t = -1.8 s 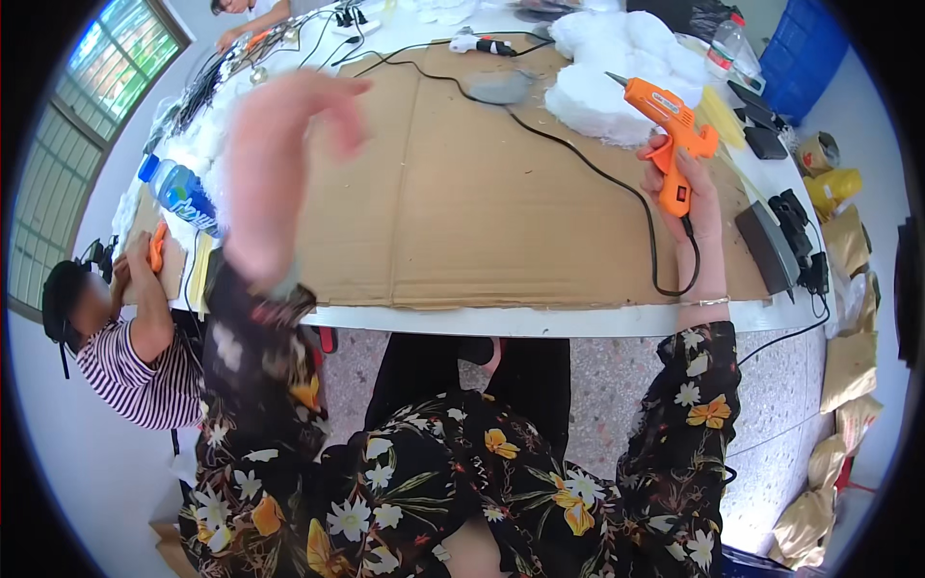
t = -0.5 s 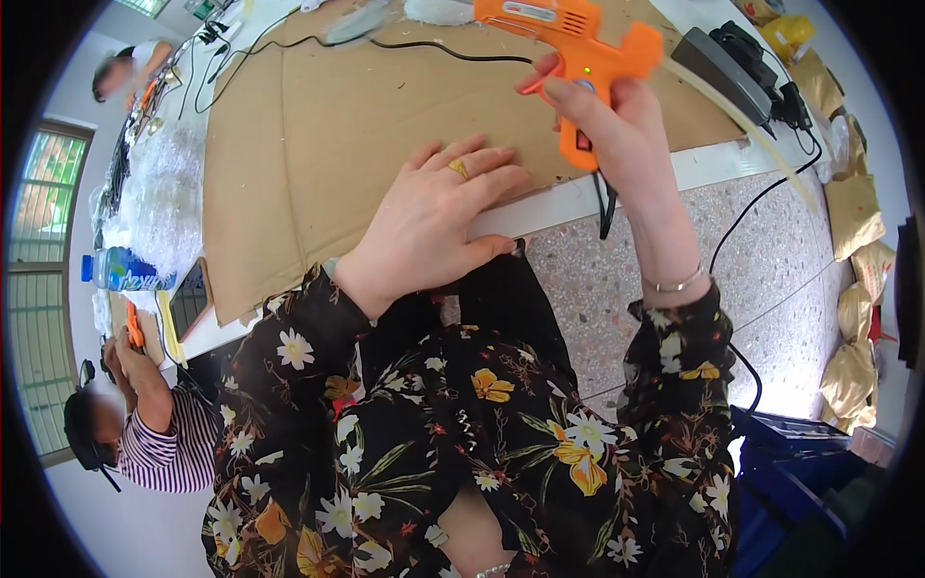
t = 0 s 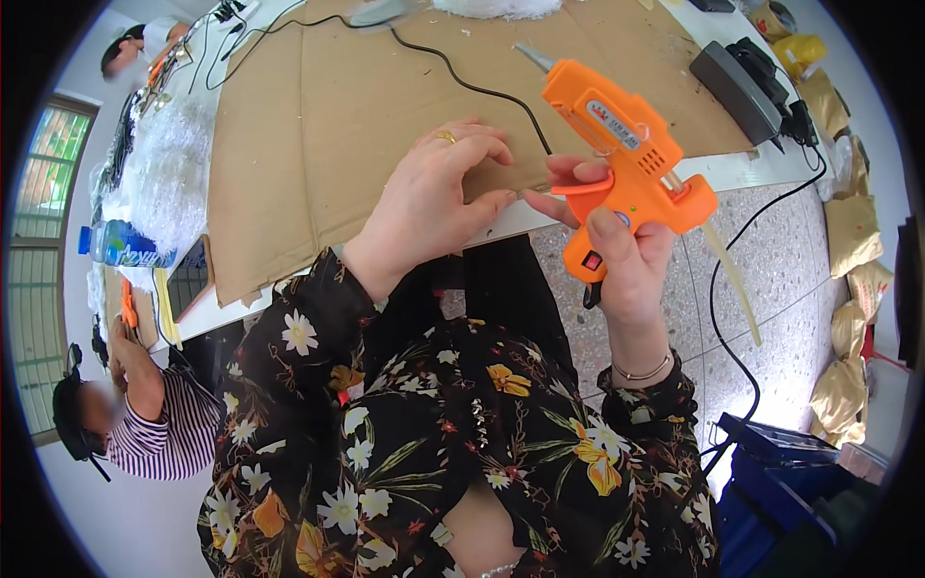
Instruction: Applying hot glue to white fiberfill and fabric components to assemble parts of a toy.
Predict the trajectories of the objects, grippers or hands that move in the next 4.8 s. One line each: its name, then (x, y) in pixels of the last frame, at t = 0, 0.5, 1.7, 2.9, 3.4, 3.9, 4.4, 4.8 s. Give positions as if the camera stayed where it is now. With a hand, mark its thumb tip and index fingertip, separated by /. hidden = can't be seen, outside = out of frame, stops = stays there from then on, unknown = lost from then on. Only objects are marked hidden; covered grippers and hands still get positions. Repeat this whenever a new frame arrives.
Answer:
orange hot glue gun: (630, 166) (582, 163) (561, 159) (550, 176) (627, 167) (727, 102) (731, 100) (726, 94)
left hand: (502, 195)/(500, 161) (482, 189)/(475, 154) (460, 197)/(463, 153) (307, 400)/(303, 387) (512, 338)/(530, 319) outside outside outside
right hand: (599, 214)/(581, 164) (557, 217)/(543, 179) (544, 205)/(525, 169) (543, 234)/(523, 194) (611, 209)/(595, 169) (711, 126)/(694, 106) (719, 116)/(696, 101) (712, 114)/(692, 97)

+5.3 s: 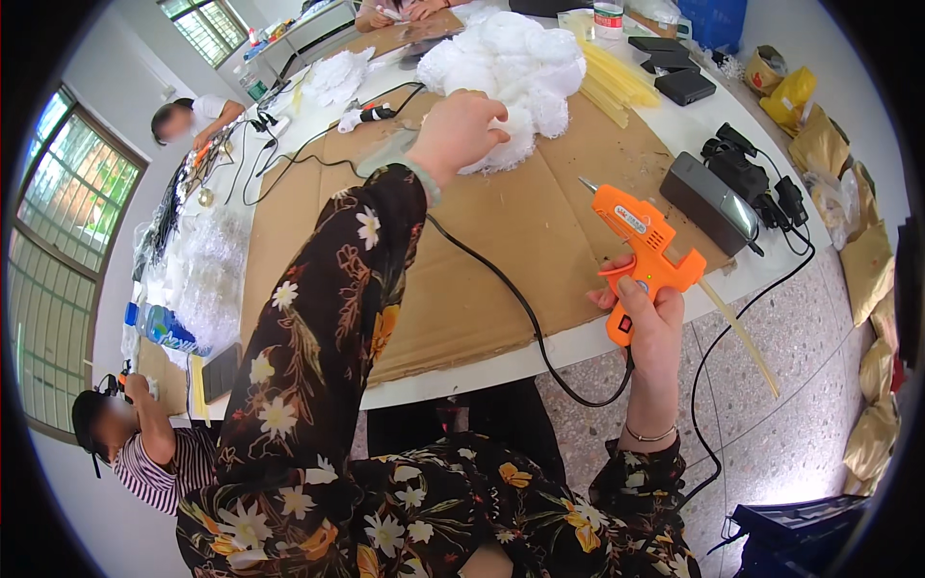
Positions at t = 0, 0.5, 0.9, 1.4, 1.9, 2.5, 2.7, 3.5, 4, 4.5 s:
orange hot glue gun: (645, 250) (643, 247) (642, 247) (662, 202) (556, 98) (551, 112) (567, 96) (547, 104) (553, 100) (535, 101)
white ribbed fabric piece: hidden hidden hidden hidden hidden hidden hidden hidden (453, 94) (424, 94)
left hand: (503, 128)/(493, 122) (492, 111)/(484, 113) (495, 120)/(493, 118) (492, 116)/(485, 122) (493, 116)/(489, 122) (467, 99)/(472, 110) (472, 103)/(476, 112) (456, 87)/(462, 94) (434, 94)/(436, 88) (391, 86)/(402, 85)
right hand: (624, 280)/(613, 262) (624, 279)/(613, 261) (620, 276)/(611, 259) (648, 222)/(631, 204) (540, 95)/(532, 97) (536, 113)/(536, 113) (547, 99)/(543, 97) (536, 107)/(531, 107) (535, 104)/(533, 100) (526, 108)/(524, 102)

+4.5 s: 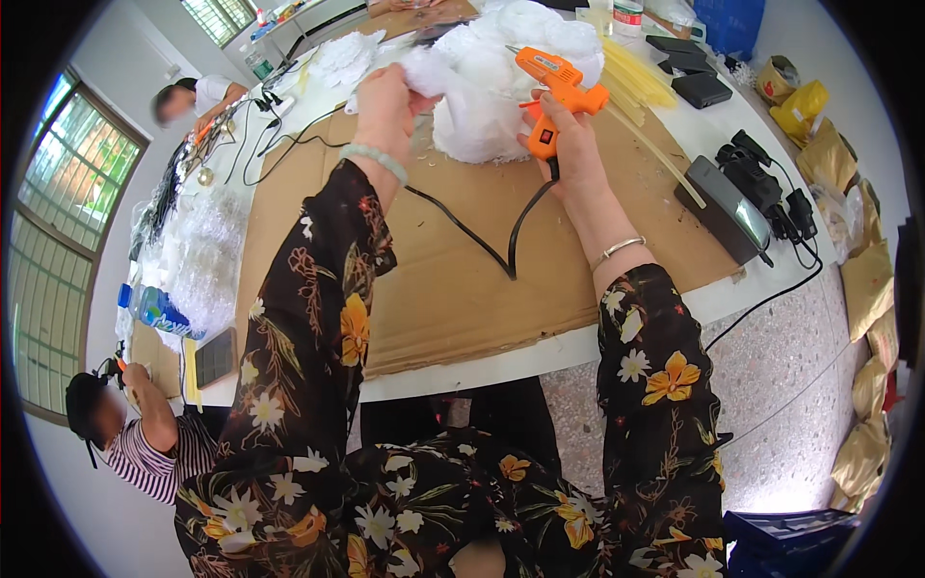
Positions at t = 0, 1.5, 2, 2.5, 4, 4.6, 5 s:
orange hot glue gun: (558, 90) (537, 103) (552, 96) (394, 194) (362, 244) (329, 232) (341, 244)
white ribbed fabric piece: (441, 75) (361, 261) (385, 266) (354, 302) (324, 305) (346, 298) (316, 310)
white ribbed fabric piece: hidden (346, 265) (376, 267) (348, 296) (291, 284) (314, 286) (268, 291)
left hand: (407, 65)/(418, 64) (325, 295)/(324, 279) (382, 289)/(363, 276) (343, 290)/(348, 288) (259, 273)/(270, 269) (289, 282)/(301, 280) (238, 297)/(248, 287)
right hand: (549, 96)/(545, 90) (526, 108)/(516, 97) (538, 100)/(525, 92) (378, 205)/(371, 181) (353, 263)/(351, 245) (321, 254)/(318, 229) (334, 261)/(333, 244)

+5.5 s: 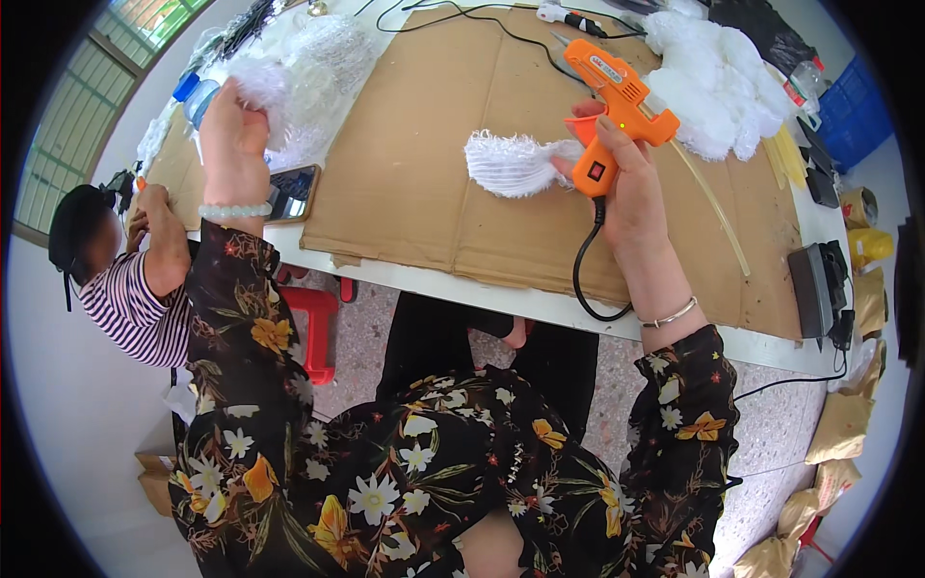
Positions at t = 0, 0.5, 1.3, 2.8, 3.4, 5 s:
orange hot glue gun: (617, 107) (790, 179) (795, 213) (685, 123) (705, 115) (698, 120)
white ribbed fabric piece: (517, 165) (558, 144) (558, 144) (525, 172) (533, 213) (517, 178)
white ribbed fabric piece: (260, 87) (557, 18) hidden hidden hidden hidden
left hand: (240, 79)/(253, 73) outside (611, 49)/(604, 48) (493, 207)/(495, 197) (521, 180)/(517, 163) (556, 174)/(556, 147)
right hand: (607, 119)/(592, 103) (783, 180)/(767, 155) (791, 222)/(768, 190) (665, 134)/(643, 114) (692, 124)/(668, 105) (693, 130)/(669, 110)

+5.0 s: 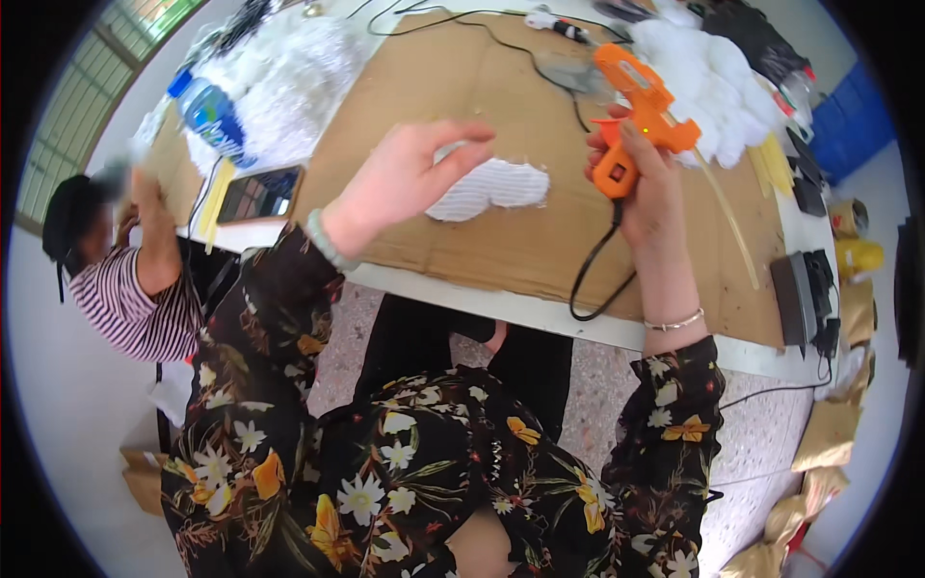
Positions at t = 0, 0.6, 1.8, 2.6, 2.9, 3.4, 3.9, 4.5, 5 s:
orange hot glue gun: (642, 118) (737, 121) (712, 125) (654, 107) (646, 110) (619, 118) (622, 111) (798, 137) (820, 210)
white fuzzy fabric piece: hidden hidden (524, 94) (524, 94) (524, 94) (545, 95) (412, 32) (566, 15) hidden
left hand: (492, 168)/(499, 145) (591, 46)/(589, 39) outside (403, 121)/(417, 102) (424, 202)/(445, 174) (501, 103)/(492, 89) outside/(396, 6) outside (768, 89)/(763, 84)
right hand: (634, 127)/(615, 110) (729, 119)/(710, 103) (701, 116)/(683, 103) (644, 111)/(626, 95) (635, 115)/(618, 100) (608, 122)/(586, 112) (614, 112)/(592, 106) (793, 139)/(766, 111) (820, 218)/(802, 189)

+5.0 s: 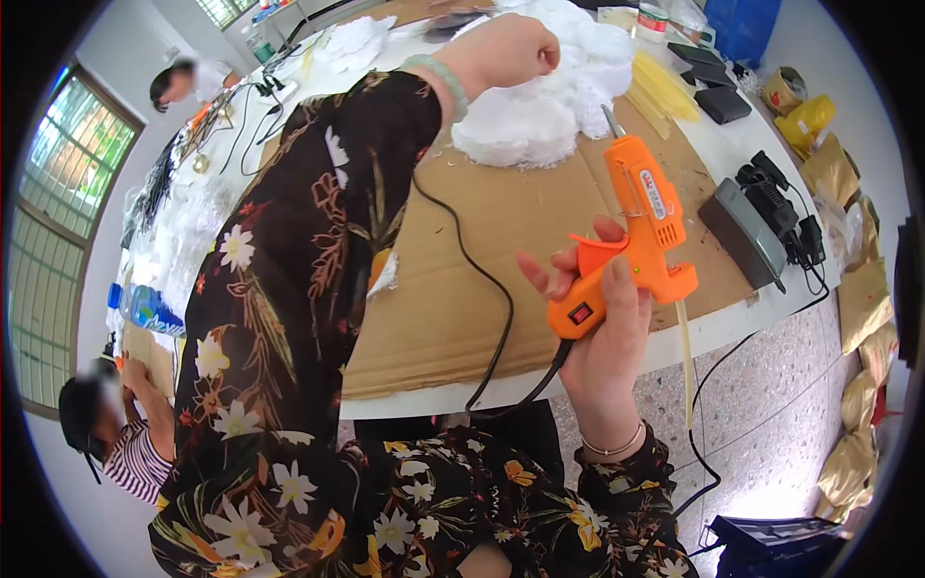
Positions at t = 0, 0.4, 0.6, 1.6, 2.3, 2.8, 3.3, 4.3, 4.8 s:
orange hot glue gun: (633, 238) (656, 235) (638, 244) (494, 123) (499, 135) (494, 278) (482, 377) (389, 391) (391, 391)
left hand: (549, 71)/(546, 66) (531, 66)/(527, 55) (439, 99)/(430, 91) (313, 222)/(304, 196) (211, 298)/(209, 274) (242, 354)/(243, 341) (292, 380)/(291, 368) (266, 406)/(264, 394) (267, 400)/(269, 388)
right hand: (628, 260)/(598, 220) (651, 257)/(622, 221) (628, 265)/(601, 225) (470, 126)/(479, 114) (471, 140)/(475, 123) (464, 293)/(468, 241) (480, 396)/(468, 349) (386, 415)/(384, 374) (389, 413)/(384, 371)

